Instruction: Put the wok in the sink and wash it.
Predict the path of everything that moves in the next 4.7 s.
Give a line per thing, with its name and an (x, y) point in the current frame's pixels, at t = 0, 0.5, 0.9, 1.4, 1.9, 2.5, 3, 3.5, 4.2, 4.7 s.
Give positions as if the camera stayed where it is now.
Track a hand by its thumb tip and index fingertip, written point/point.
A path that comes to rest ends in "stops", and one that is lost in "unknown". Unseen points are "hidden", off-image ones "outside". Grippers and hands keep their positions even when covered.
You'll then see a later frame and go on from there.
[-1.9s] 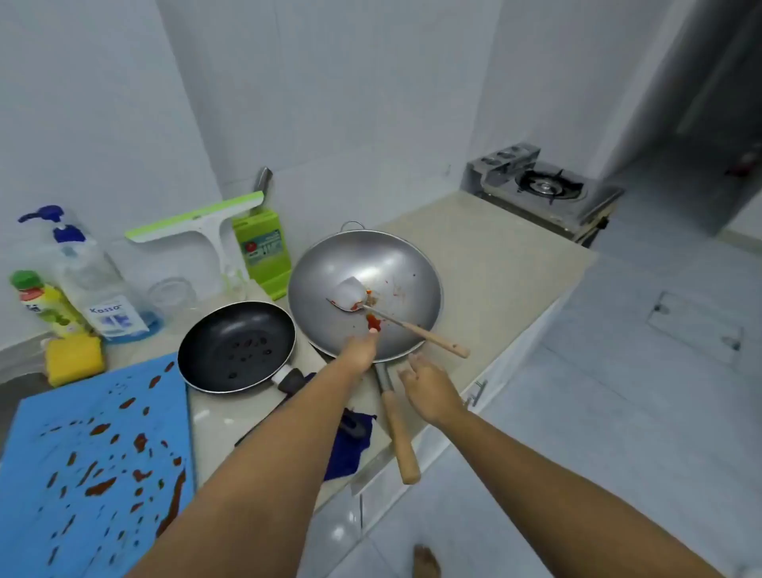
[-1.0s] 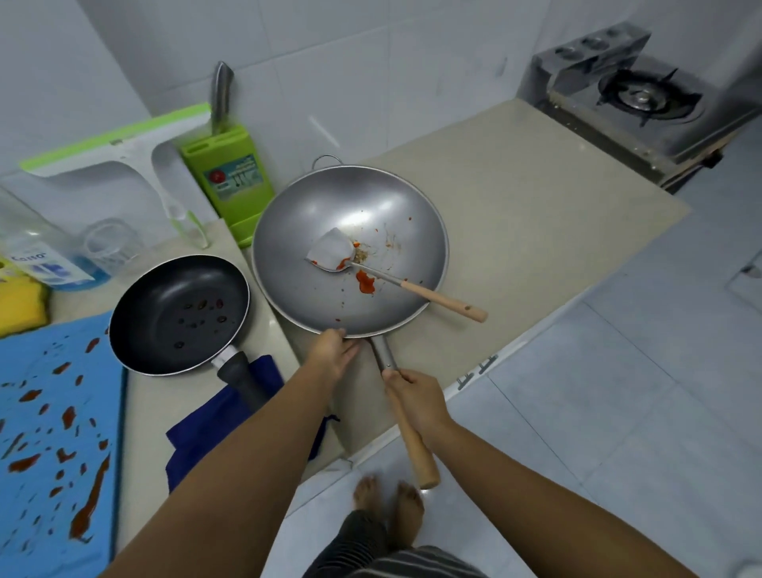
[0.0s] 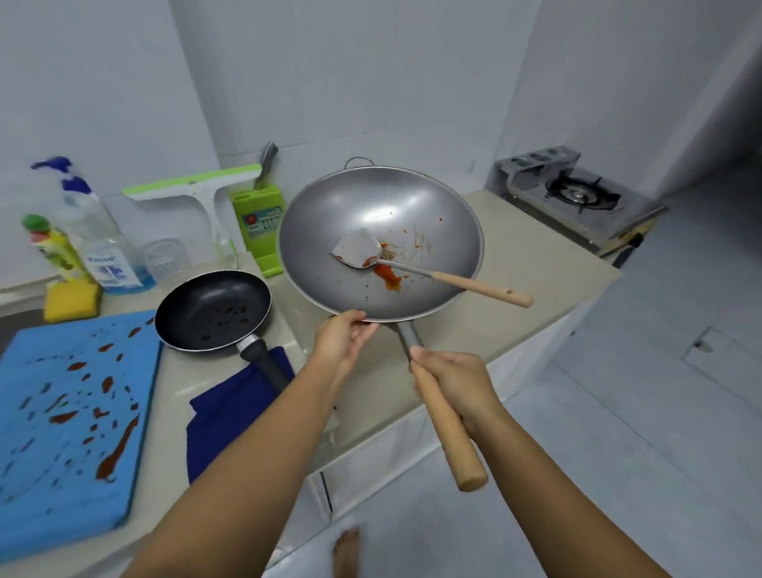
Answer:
steel wok with wooden handle: (380, 245) (220, 288) outside outside outside outside outside outside outside outside
metal spatula with wooden handle: (423, 272) (300, 310) (49, 408) outside outside outside outside outside outside (8, 454)
left hand: (366, 318)/(368, 311) (195, 412)/(198, 391) outside outside outside outside outside outside outside outside
right hand: (413, 348)/(412, 372) (269, 495)/(273, 514) outside outside outside outside outside outside outside outside

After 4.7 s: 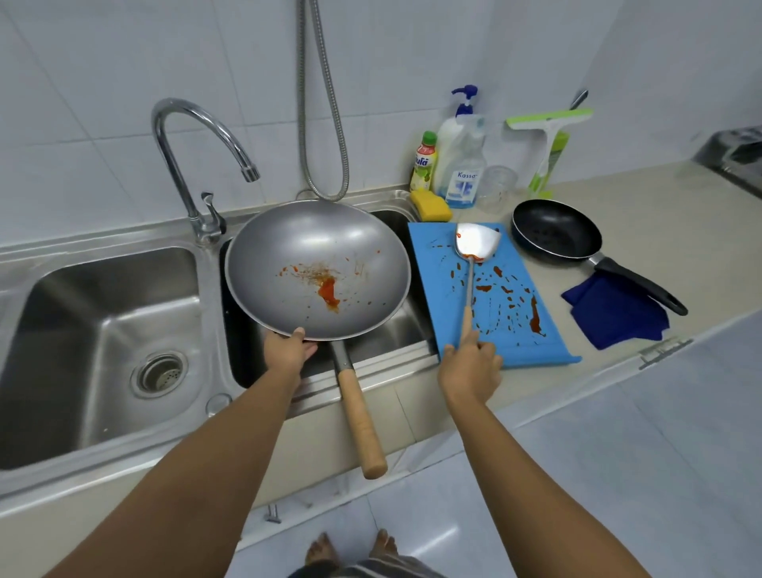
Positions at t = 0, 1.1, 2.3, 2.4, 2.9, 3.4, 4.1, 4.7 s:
chrome faucet lever: (211, 204) (211, 204) (211, 204) (210, 198) (209, 209) (207, 223) stops
left hand: (302, 333)/(285, 324) (281, 340)/(271, 334) (236, 243)/(218, 212) (231, 231)/(210, 198) (205, 227)/(204, 199) (206, 261)/(200, 221) (213, 267)/(199, 226) (238, 268)/(199, 234)
right hand: (451, 343)/(475, 334) (372, 328)/(386, 307) (365, 332)/(392, 306) (365, 332)/(393, 304) (363, 330)/(388, 302) (364, 330)/(391, 305) stops

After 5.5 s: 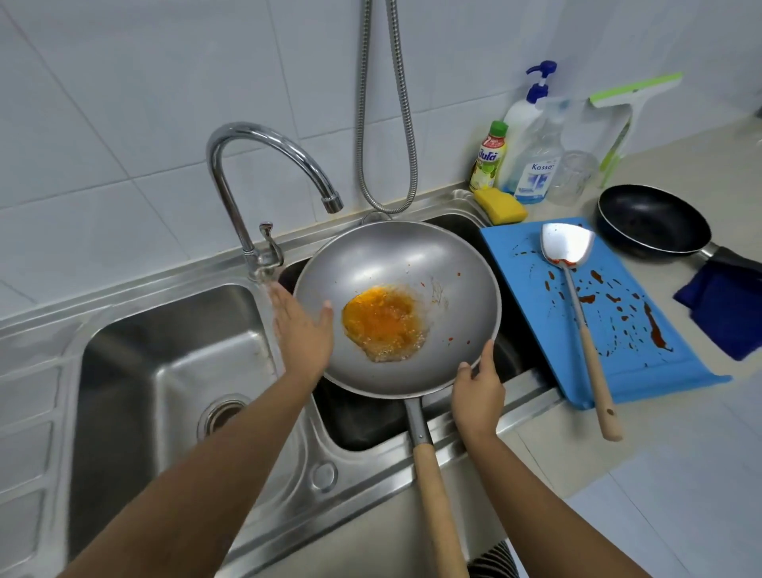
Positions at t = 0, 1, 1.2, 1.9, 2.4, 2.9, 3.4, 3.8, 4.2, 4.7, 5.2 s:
yellow sponge: (500, 206) (500, 206) (500, 206) (485, 200) (431, 225) (421, 256) (417, 267) (382, 337) (345, 317) (313, 328) (294, 326)
left hand: (325, 301)/(271, 285) (362, 385)/(364, 386) (361, 384)/(371, 384) (356, 385)/(377, 383) (353, 385)/(368, 382) (351, 396)/(368, 404) (344, 397)/(355, 404) (346, 390)/(306, 380) (334, 387)/(293, 379) (334, 387)/(295, 377) (337, 387)/(300, 376)
right hand: (467, 364)/(497, 337) (467, 327)/(471, 296) (479, 249)/(487, 223) (487, 225)/(495, 202) (444, 233)/(437, 210) (442, 248)/(422, 240) (435, 265)/(418, 253) (392, 347)/(372, 337) (351, 333)/(335, 314) (324, 345)/(304, 326) (308, 344)/(279, 319)

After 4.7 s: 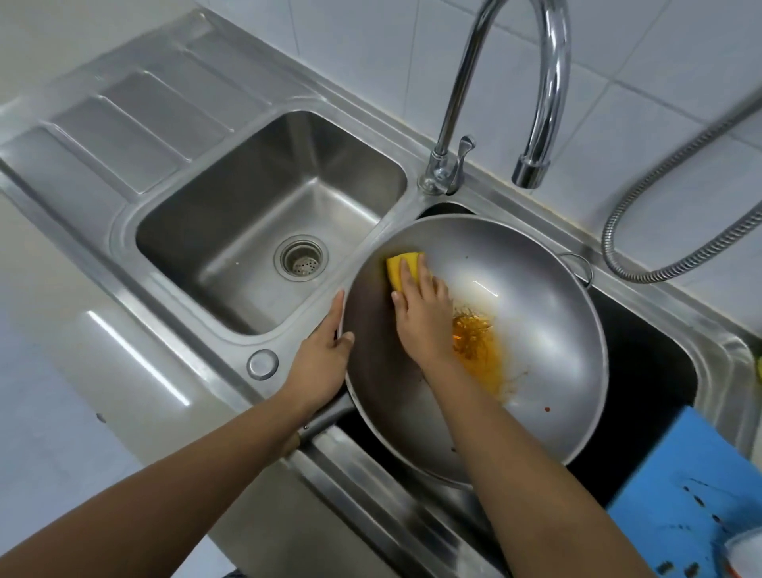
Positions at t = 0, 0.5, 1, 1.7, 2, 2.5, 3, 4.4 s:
yellow sponge: (406, 272) (393, 251) (449, 241) (412, 383) (468, 426) (461, 453) (486, 432) (419, 355)
right hand: (396, 293)/(404, 263) (384, 278)/(388, 233) (443, 273)/(448, 226) (411, 395)/(407, 366) (472, 428)/(465, 409) (458, 434)/(458, 441) (485, 427)/(486, 428) (423, 371)/(425, 335)

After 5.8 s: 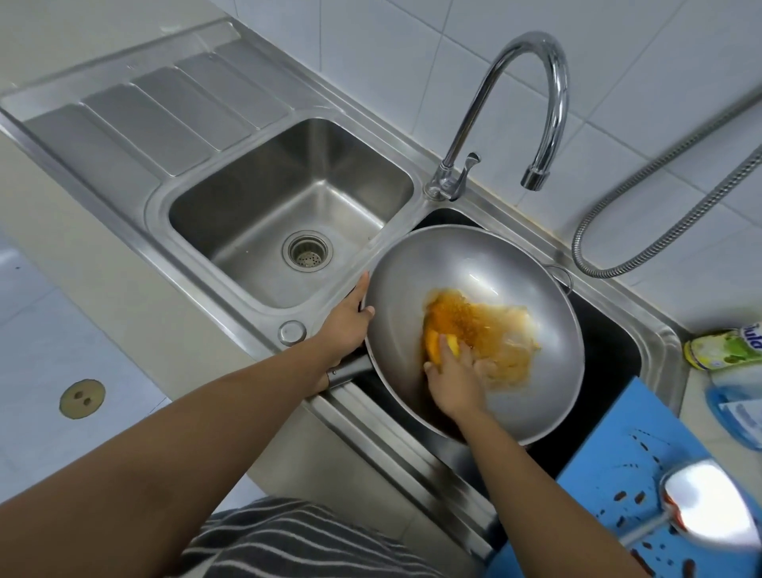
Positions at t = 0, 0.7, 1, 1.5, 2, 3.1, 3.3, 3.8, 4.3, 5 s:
yellow sponge: (442, 348) (435, 266) (450, 257) (479, 240) (549, 302) (469, 381) (402, 377) (394, 376) (444, 316) (457, 333)
right hand: (429, 362)/(443, 335) (419, 282)/(436, 255) (430, 274)/(452, 244) (470, 268)/(480, 225) (543, 328)/(551, 284) (463, 397)/(458, 370) (409, 388)/(405, 362) (391, 380)/(386, 363) (441, 334)/(442, 304) (449, 346)/(455, 321)

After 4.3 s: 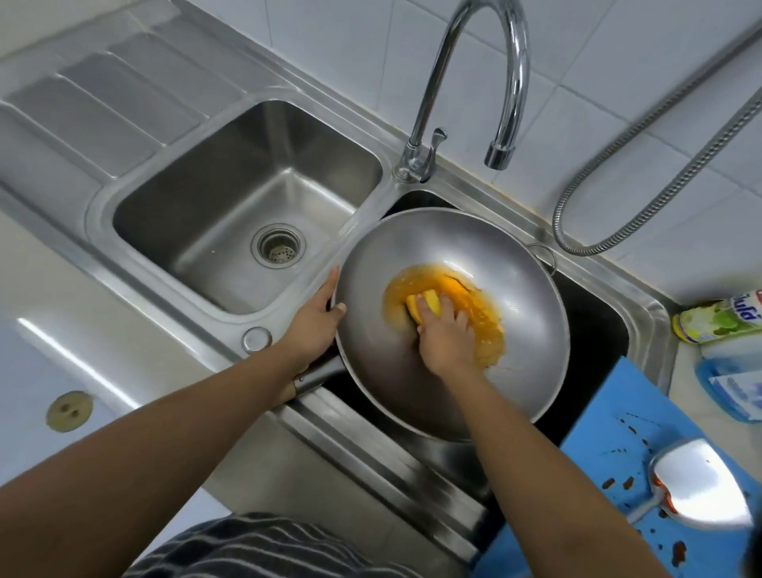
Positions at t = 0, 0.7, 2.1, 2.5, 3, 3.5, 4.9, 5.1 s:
yellow sponge: (424, 306) (438, 323) (362, 366) (384, 402) (484, 402) (395, 380) (376, 260) (396, 244)
right hand: (422, 325)/(421, 294) (430, 337)/(435, 310) (351, 382)/(355, 357) (377, 416)/(374, 390) (482, 406)/(483, 409) (396, 391)/(387, 365) (372, 281)/(372, 243) (387, 261)/(396, 227)

